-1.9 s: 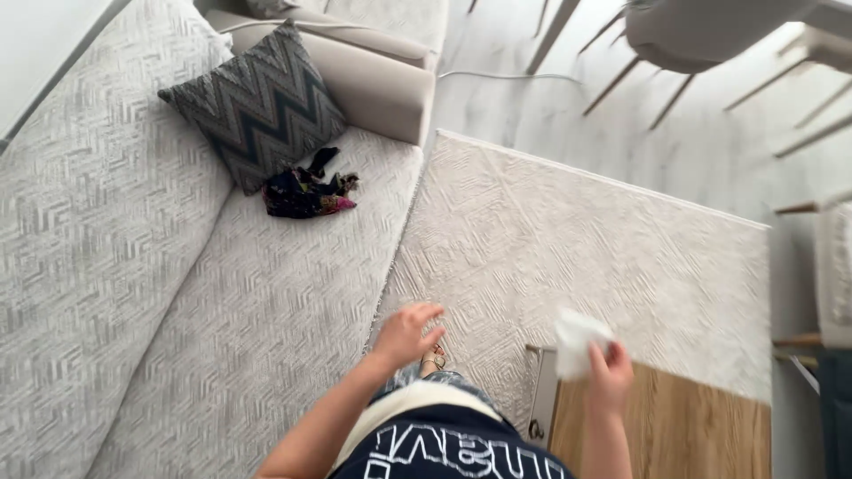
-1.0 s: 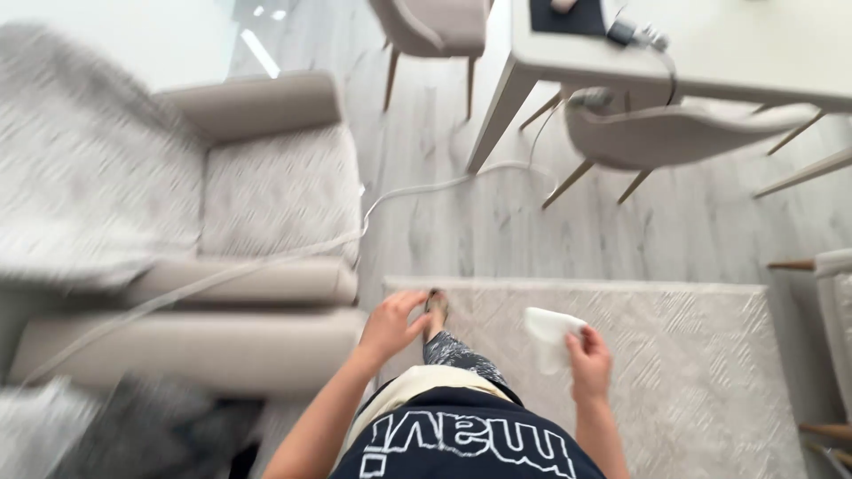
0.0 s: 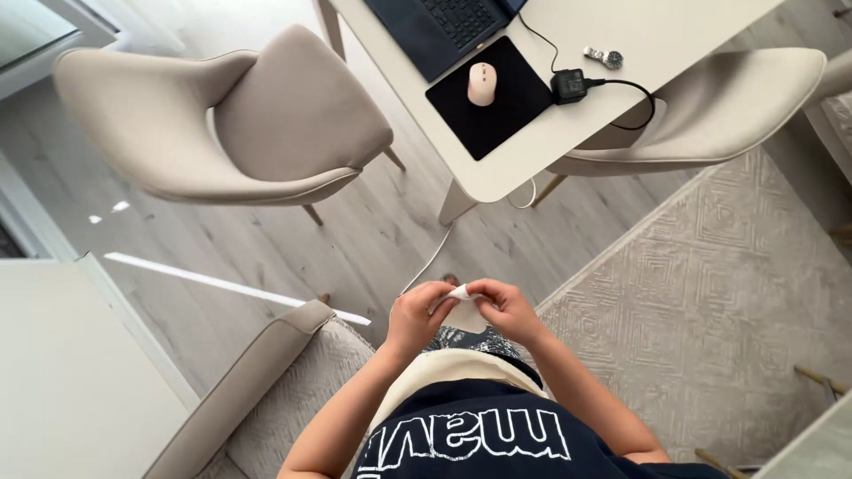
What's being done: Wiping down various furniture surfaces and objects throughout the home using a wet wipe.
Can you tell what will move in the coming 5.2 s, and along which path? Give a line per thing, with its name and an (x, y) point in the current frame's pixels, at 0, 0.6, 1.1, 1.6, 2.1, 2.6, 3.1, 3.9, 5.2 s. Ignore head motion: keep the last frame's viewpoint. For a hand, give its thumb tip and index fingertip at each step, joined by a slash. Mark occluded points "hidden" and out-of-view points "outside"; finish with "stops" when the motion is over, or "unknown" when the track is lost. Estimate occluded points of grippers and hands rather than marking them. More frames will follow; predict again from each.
white wet wipe: (463, 310) (417, 180) (427, 129) (444, 121) (509, 99) (471, 91) (443, 99) (499, 123) hidden
pale pink computer mouse: (482, 84) (482, 84) (482, 84) (482, 84) (479, 85) (412, 99) (422, 106) (484, 73) (478, 69)
black power adapter: (568, 87) (568, 87) (568, 87) (568, 87) (568, 87) (568, 87) (568, 87) (568, 87) (587, 41)
left hand: (456, 302)/(452, 290) (416, 142)/(420, 138) (429, 101)/(427, 108) (444, 101)/(441, 104) (492, 101)/(473, 53) (434, 108)/(402, 66) (444, 112)/(403, 75) (489, 87)/(487, 38) (581, 47)/(619, 7)
right hand: (477, 302)/(464, 294) (495, 164)/(491, 158) (481, 155)/(482, 161) (475, 121)/(490, 118) (496, 114)/(497, 99) (467, 127)/(468, 91) (451, 142)/(439, 106) (502, 156)/(506, 126) (542, 94)/(550, 70)

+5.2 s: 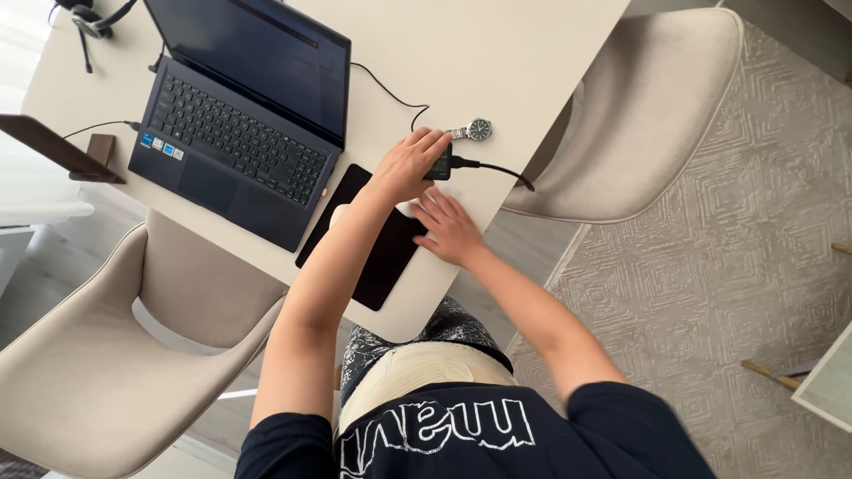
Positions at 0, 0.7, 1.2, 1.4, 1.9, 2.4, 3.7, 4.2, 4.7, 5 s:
white wet wipe: hidden (431, 247) (441, 268) (428, 249) (354, 324) (233, 252) (436, 347) outside outside outside
black power adapter: (438, 161) (436, 172) (419, 159) (419, 159) (419, 159) (419, 159) (419, 159) (419, 159) hidden hidden
metal wristwatch: (474, 130) (474, 130) (486, 118) (492, 110) (302, 349) (197, 419) (274, 361) (527, 377) (795, 457) outside
left hand: (430, 184)/(450, 131) (433, 181)/(445, 143) (480, 128)/(475, 111) (491, 125)/(481, 110) (295, 355)/(310, 343) (191, 429)/(201, 416) (272, 371)/(280, 361) (533, 393)/(527, 381) (797, 477)/(776, 457) outside
right hand: (417, 234)/(416, 198) (441, 282)/(428, 257) (418, 307)/(413, 282) (423, 282)/(418, 255) (370, 346)/(353, 333) (250, 279)/(230, 257) (440, 366)/(442, 350) outside outside outside

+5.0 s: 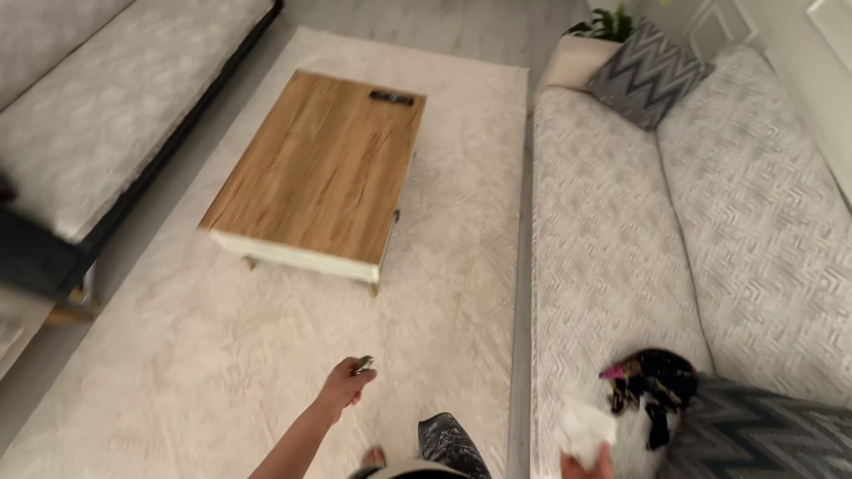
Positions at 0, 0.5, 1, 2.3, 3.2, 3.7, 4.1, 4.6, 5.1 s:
white wet wipe: (586, 431) (576, 188) (564, 82) hidden outside outside outside outside outside
metal wristwatch: (362, 366) (454, 172) (487, 46) outside outside outside outside outside outside
left hand: (374, 372)/(368, 370) (462, 174)/(457, 181) (493, 45)/(488, 54) outside outside outside outside outside outside
right hand: (601, 430)/(589, 415) (588, 188)/(582, 189) (574, 82)/(573, 84) unknown

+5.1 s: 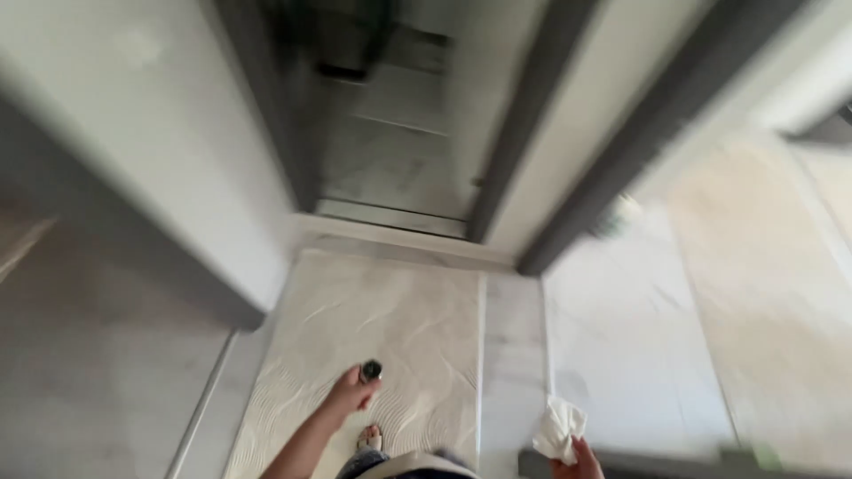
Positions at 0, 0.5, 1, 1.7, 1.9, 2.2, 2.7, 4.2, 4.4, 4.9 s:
white wet wipe: (559, 430) (607, 354) (722, 274) outside outside outside outside outside outside outside
metal wristwatch: (370, 371) (575, 229) (726, 144) outside outside outside outside outside stops
left hand: (383, 380)/(378, 375) (563, 248)/(560, 249) (701, 172)/(697, 173) outside outside outside outside outside outside outside
right hand: (574, 425)/(564, 414) (634, 354)/(620, 346) (743, 279)/(734, 275) outside outside outside outside outside outside outside

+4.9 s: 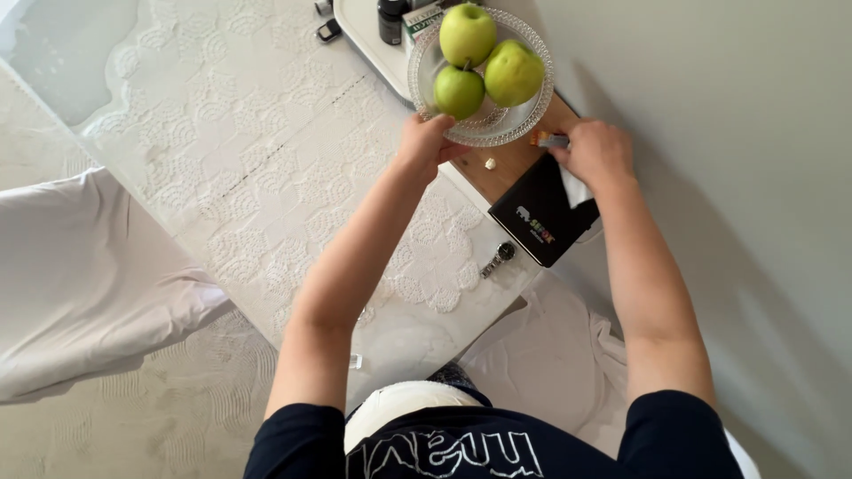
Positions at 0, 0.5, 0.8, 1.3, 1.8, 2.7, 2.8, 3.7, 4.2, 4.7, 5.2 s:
white wet wipe: (574, 184) (441, 296) (511, 298) (559, 357) (607, 375) (581, 272) (575, 266) (490, 209) (482, 243) (451, 318) (569, 205)
glass bowl of green apples: (481, 77) (349, 154) (313, 192) (310, 196) (310, 196) (310, 196) (310, 196) (310, 196) (317, 197) (407, 125) (415, 120)
small orange and silver lighter: (550, 140) (427, 259) stops
black notebook: (547, 210) (547, 210) (547, 210) (606, 255) (646, 276) hidden hidden hidden hidden hidden hidden
oval wooden lid: (513, 149) (513, 149) (513, 149) (519, 146) (519, 144) (493, 131) (512, 148) (525, 156) stops
small white lump: (490, 164) (490, 164) (490, 164) (490, 164) (490, 164) (455, 147) (477, 157) (486, 166) (459, 235) (438, 288) (430, 291)
left hand: (449, 120)/(446, 111) (341, 199)/(328, 182) (315, 226)/(311, 218) (475, 169)/(464, 172) (472, 163)/(457, 155) (439, 161)/(424, 149) (460, 166)/(447, 155) (393, 222)/(390, 224) (322, 231)/(323, 225) (378, 180)/(377, 154) (382, 177)/(381, 151)
right hand: (556, 154)/(566, 140) (426, 271)/(436, 257) (514, 262)/(499, 246) (587, 319)/(568, 310) (642, 339)/(636, 322) (584, 217)/(565, 227) (581, 219)/(570, 231) (484, 173)/(496, 160) (467, 209)/(470, 206) (434, 290)/(437, 282) (567, 214)/(572, 195)

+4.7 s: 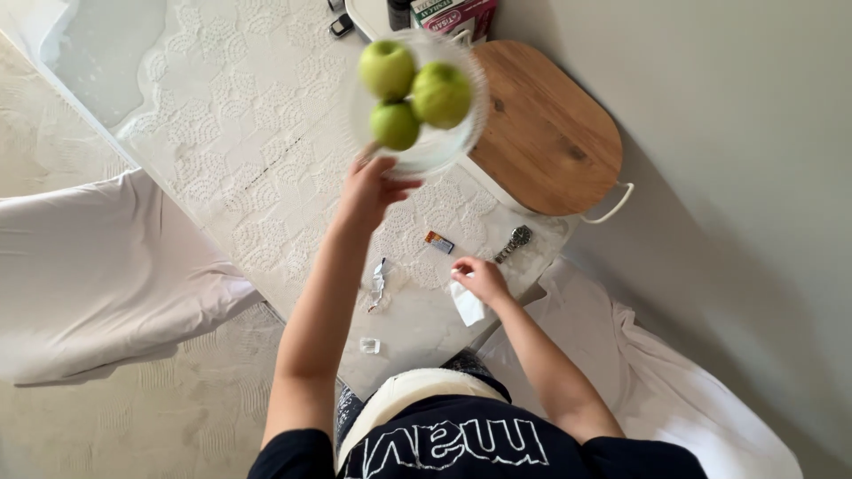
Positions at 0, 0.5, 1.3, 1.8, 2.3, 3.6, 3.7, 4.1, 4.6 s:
white wet wipe: (467, 302) (583, 178) (576, 123) (545, 98) (542, 178) (482, 306) (487, 317) (438, 303) (388, 329)
glass bowl of green apples: (414, 104) (421, 97) (363, 159) (420, 114) (498, 77) (512, 93) stops
small white lump: (454, 273) (446, 275) (446, 275) (446, 275) (446, 275) (446, 275) (446, 275) (434, 283) hidden
torn silver foil wrapper: (378, 282) (378, 282) (378, 282) (378, 282) (378, 282) (378, 282) (378, 282) (378, 282) (371, 327)
small foil scrap: (353, 285) (353, 285) (353, 285) (353, 285) (353, 285) (353, 285) (353, 285) (353, 285) (336, 321)
left hand: (389, 161)/(387, 136) (392, 157)/(391, 133) (346, 211)/(344, 185) (392, 171)/(390, 144) (465, 114)/(466, 109) (510, 210)/(508, 185) (435, 230)/(437, 223) (339, 308)/(330, 291) (337, 322)/(333, 322)
right hand: (450, 274)/(452, 267) (581, 188)/(585, 168) (521, 116)/(568, 93) (508, 131)/(527, 95) (490, 200)/(532, 159) (492, 292)/(485, 282) (491, 292)/(485, 290) (424, 282)/(429, 273) (382, 321)/(378, 315)

